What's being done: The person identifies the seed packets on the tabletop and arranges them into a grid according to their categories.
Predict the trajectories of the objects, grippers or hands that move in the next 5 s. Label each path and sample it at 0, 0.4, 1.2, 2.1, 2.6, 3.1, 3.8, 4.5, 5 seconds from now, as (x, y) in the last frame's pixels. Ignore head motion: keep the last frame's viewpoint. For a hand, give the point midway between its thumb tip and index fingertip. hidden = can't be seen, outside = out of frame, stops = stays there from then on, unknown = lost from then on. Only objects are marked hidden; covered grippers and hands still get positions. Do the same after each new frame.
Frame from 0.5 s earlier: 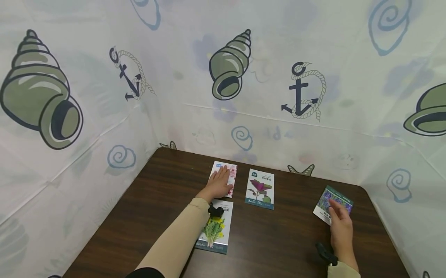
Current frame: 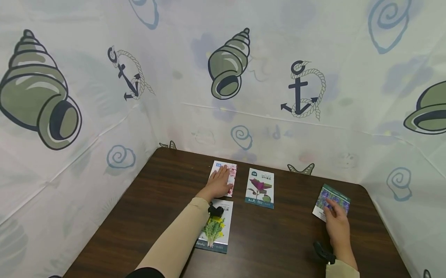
lavender seed packet: (331, 205) (327, 206) (325, 207) (323, 209) (320, 211) (318, 215) (314, 221) (307, 228) (298, 233)
right hand: (321, 202) (315, 205) (306, 209) (305, 209) (303, 210) (301, 213) (299, 218) (291, 226) (286, 227)

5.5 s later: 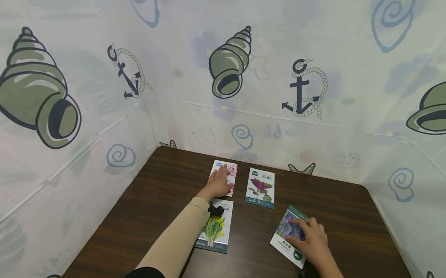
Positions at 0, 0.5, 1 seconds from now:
lavender seed packet: (292, 236) (282, 240) (269, 240)
right hand: (281, 228) (271, 233) (259, 236)

